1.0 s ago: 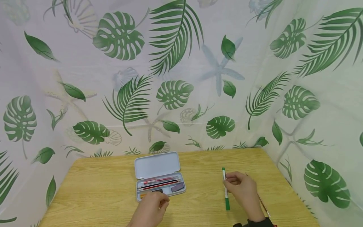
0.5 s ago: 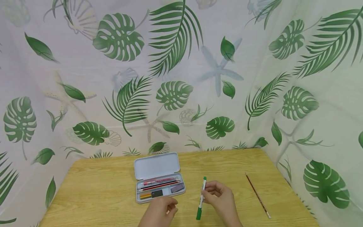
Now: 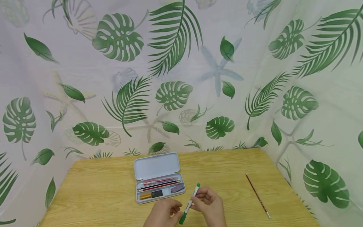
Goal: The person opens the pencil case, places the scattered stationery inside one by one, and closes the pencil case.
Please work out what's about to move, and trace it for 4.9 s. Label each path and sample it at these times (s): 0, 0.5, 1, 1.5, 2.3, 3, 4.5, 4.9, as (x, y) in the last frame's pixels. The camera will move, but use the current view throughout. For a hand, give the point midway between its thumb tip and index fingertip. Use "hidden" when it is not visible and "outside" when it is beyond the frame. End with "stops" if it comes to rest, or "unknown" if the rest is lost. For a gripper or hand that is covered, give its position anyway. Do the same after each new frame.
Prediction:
white marker with green cap: (189, 204) (188, 201) (183, 200) (162, 181) (161, 184) stops
left hand: (189, 203) (190, 204) (183, 200) (162, 182) (161, 179) (160, 179) (165, 188) (166, 189)
right hand: (197, 188) (197, 188) (198, 187) (212, 185) (217, 186) (217, 189) (254, 183) (253, 183)

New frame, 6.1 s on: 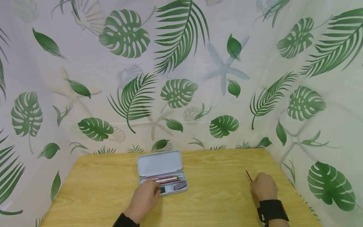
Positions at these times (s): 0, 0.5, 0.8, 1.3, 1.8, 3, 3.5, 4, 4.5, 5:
red pencil: (256, 189) (243, 179) (220, 181) (192, 193) (191, 193) (163, 181) (163, 181) hidden hidden hidden
left hand: (167, 185) (170, 184) (176, 184) (188, 192) (189, 195) (164, 177) (164, 177) (164, 178) (160, 162) (154, 155)
right hand: (254, 179) (241, 166) (222, 169) (199, 180) (196, 183) (210, 190) (211, 190) (211, 190) (211, 192) (211, 194)

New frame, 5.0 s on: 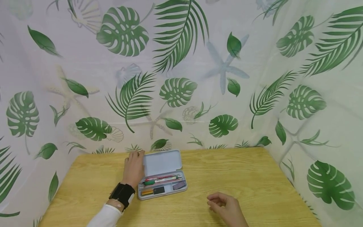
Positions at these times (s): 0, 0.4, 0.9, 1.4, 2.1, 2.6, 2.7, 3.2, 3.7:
light blue pencil case: (162, 175) (163, 177) (164, 182) (166, 183) stops
left hand: (153, 154) (152, 158) (160, 171) (165, 182) stops
right hand: (211, 193) (210, 193) (207, 193) (199, 188) (183, 183) stops

